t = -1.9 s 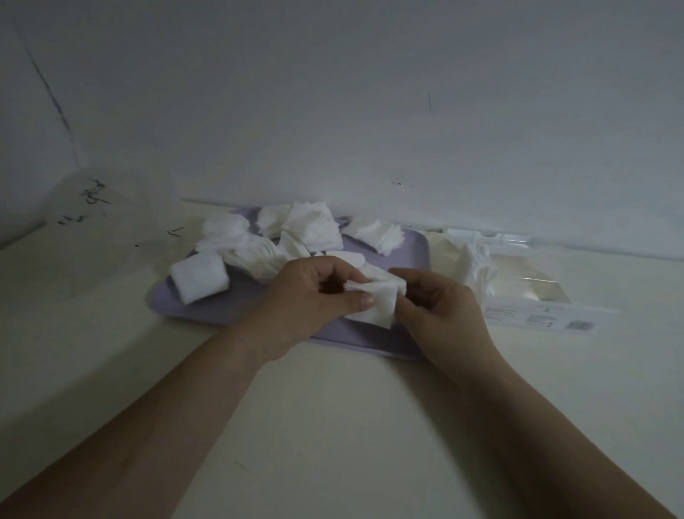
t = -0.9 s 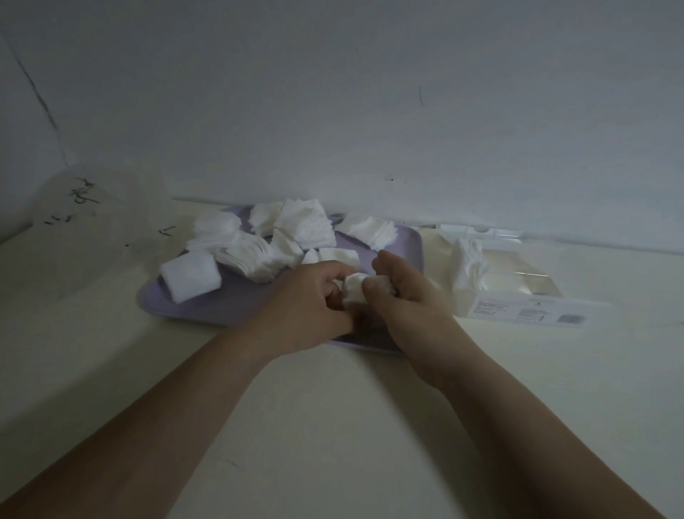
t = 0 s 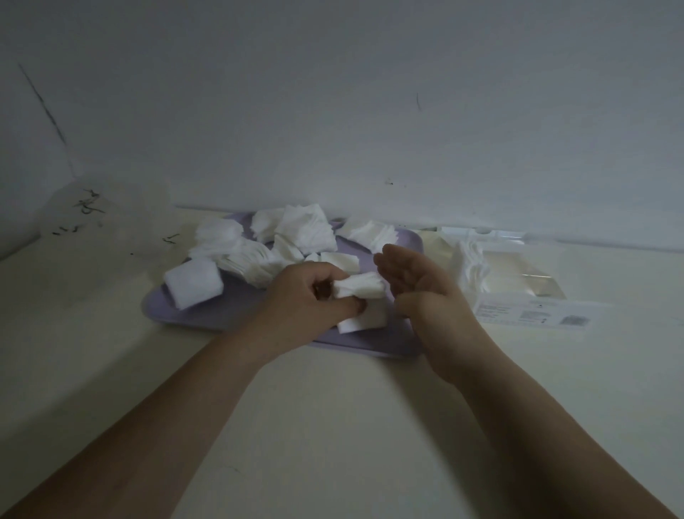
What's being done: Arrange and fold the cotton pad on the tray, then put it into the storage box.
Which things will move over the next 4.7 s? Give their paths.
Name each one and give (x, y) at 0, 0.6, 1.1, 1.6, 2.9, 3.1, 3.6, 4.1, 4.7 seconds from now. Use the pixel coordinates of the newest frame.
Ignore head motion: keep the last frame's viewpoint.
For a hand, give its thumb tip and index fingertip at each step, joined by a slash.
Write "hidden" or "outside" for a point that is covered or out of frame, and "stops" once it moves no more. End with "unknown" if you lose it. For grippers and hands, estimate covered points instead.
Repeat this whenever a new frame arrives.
stack of white cotton pads: (360, 297) (383, 278) (393, 275) (369, 287) (360, 291) (364, 287) (459, 239) (517, 265) (501, 268)
small bunch of white cotton pads: (339, 262) (345, 264) (335, 254) (360, 298) hidden hidden hidden hidden hidden
left hand: (361, 303)/(353, 288) (343, 279)/(342, 273) (331, 254)/(324, 265) (362, 297)/(365, 261) (366, 317)/(354, 296) (364, 305)/(360, 287) (436, 248)/(441, 232) (471, 270)/(473, 250) (481, 267)/(479, 254)
right hand: (389, 310)/(382, 255) (394, 278)/(394, 261) (402, 280)/(405, 254) (381, 284)/(394, 255) (383, 322)/(378, 257) (383, 319)/(382, 250) (462, 262)/(452, 249) (517, 260)/(543, 271) (499, 277)/(502, 274)

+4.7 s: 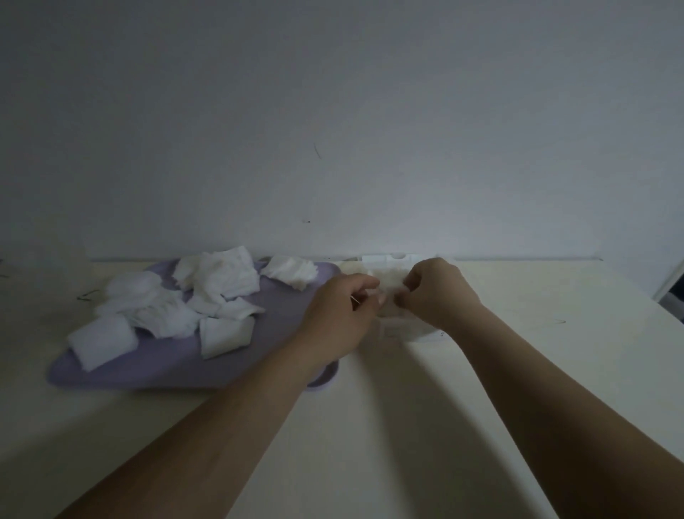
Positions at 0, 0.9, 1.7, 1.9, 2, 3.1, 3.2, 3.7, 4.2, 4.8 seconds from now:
stack of white cotton pads: (226, 335) (229, 329) (268, 320) (266, 317) (264, 320) (235, 339) (239, 338) (251, 338) (241, 342) (251, 339)
left hand: (380, 293)/(380, 282) (212, 341)/(211, 353) (223, 335)/(218, 320) (208, 317)/(207, 317) (203, 310)/(203, 305) (242, 344)/(230, 327) (245, 348)/(234, 323) (250, 350)/(248, 346) (243, 351)/(246, 343) (234, 325)/(235, 315)
right hand: (401, 300)/(403, 297) (249, 331)/(238, 304) (277, 314)/(274, 313) (277, 313)/(272, 312) (275, 315)/(270, 315) (244, 324)/(236, 331) (255, 343)/(246, 333) (278, 354)/(269, 301) (276, 351)/(257, 309) (266, 332)/(258, 329)

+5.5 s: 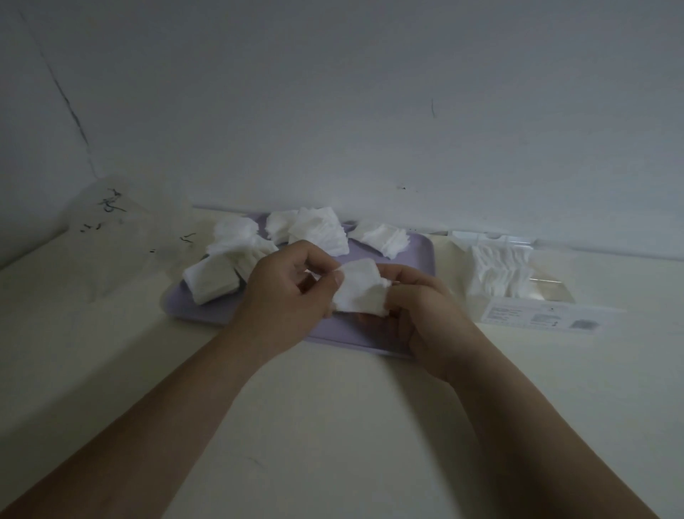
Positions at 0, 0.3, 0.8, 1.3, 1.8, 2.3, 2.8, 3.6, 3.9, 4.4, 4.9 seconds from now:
stack of white cotton pads: (360, 288) (359, 301) (358, 298) (377, 287) (390, 283) (365, 291) stops
left hand: (334, 275)/(333, 274) (344, 290)/(350, 285) (341, 286)/(344, 283) (329, 290)/(329, 264) (342, 297)/(336, 285) (352, 288)/(348, 275) (355, 285)/(350, 277) (349, 272)/(344, 266) (356, 280)/(352, 273) (348, 273)/(347, 271) (354, 283)/(348, 277)
right hand: (383, 306)/(358, 279) (389, 315)/(360, 278) (365, 301)/(359, 278) (383, 291)/(385, 264) (395, 282)/(400, 254) (374, 288)/(377, 279) (377, 288)/(370, 277) (375, 293)/(368, 274) (378, 310)/(366, 277) (372, 302)/(364, 279) (377, 301)/(373, 272)

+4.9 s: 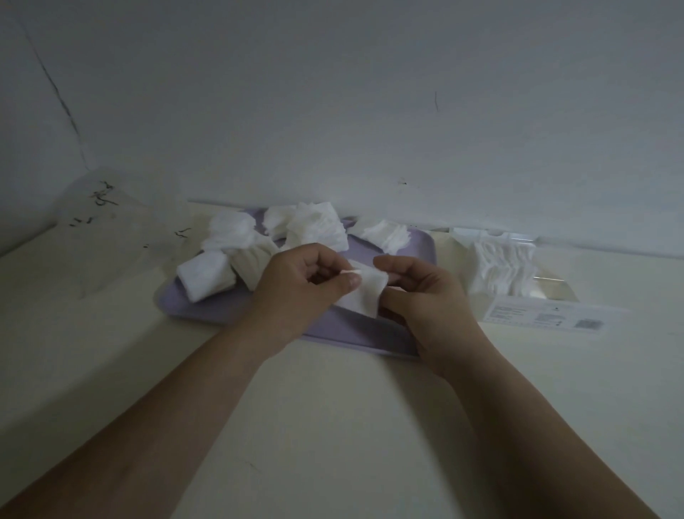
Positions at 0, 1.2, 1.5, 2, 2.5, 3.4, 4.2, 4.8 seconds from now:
stack of white cotton pads: (362, 289) (361, 294) (362, 291) (352, 284) (396, 253) (397, 259) (372, 275) (365, 277)
fanned bunch of white cotton pads: (379, 233) (379, 233) (379, 233) (379, 233) (379, 233) (354, 287) (328, 277) (347, 291)
left hand: (354, 281)/(348, 275) (354, 305)/(353, 293) (364, 304)/(356, 295) (348, 295)/(352, 290) (326, 261)/(321, 261) (317, 283)/(342, 256) (309, 283)/(316, 284) (342, 272)/(359, 266)
right hand: (378, 299)/(374, 269) (382, 311)/(368, 264) (383, 311)/(374, 250) (362, 297)/(367, 261) (402, 256)/(396, 246) (404, 261)/(404, 252) (376, 276)/(379, 271) (366, 283)/(362, 273)

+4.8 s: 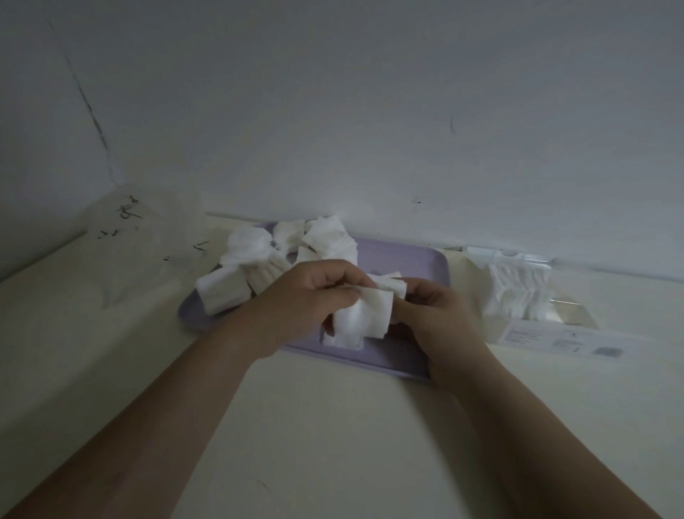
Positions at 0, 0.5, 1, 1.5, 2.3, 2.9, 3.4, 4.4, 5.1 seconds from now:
fanned bunch of white cotton pads: (362, 311) (363, 304) (368, 298) (365, 304) hidden hidden hidden hidden hidden
left hand: (357, 291)/(374, 286) (353, 288)/(351, 278) (354, 282)/(344, 281) (357, 290)/(349, 284) (376, 317)/(363, 314) (365, 328)/(372, 310) (359, 301)/(363, 297) (353, 299)/(347, 294) (367, 288)/(350, 291)
right hand: (380, 302)/(377, 292) (381, 299)/(368, 293) (386, 292)/(374, 293) (379, 300)/(367, 292) (380, 295)/(374, 283) (380, 308)/(373, 280) (378, 307)/(373, 278) (385, 298)/(390, 280) (383, 286)/(374, 281)

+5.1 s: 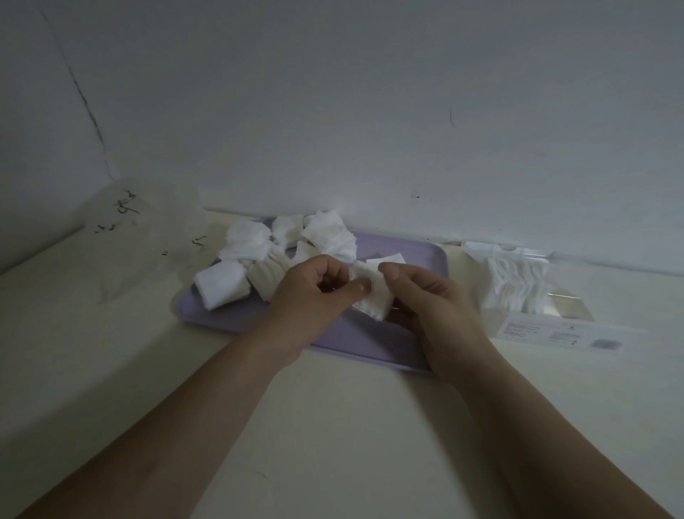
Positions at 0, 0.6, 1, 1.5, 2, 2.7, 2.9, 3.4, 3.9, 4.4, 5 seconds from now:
stack of white cotton pads: (372, 290) (377, 296) (440, 264) (439, 265) (374, 299) (371, 299) (371, 297) (367, 294) (366, 299) (380, 269) (612, 271)
left hand: (366, 282)/(350, 285) (368, 305)/(368, 300) (369, 260)/(378, 249) (381, 299)/(372, 290) (361, 314)/(357, 291) (357, 314)/(352, 291) (365, 317)/(354, 271) (368, 315)/(369, 288) (360, 311)/(358, 294) (367, 275)/(370, 272) (511, 291)/(514, 270)
right hand: (383, 279)/(374, 274) (393, 319)/(375, 263) (439, 281)/(457, 246) (439, 275)/(457, 246) (400, 306)/(388, 275) (381, 315)/(377, 275) (389, 314)/(376, 270) (383, 329)/(375, 261) (376, 320)/(365, 276) (381, 276)/(372, 279) (603, 271)/(635, 300)

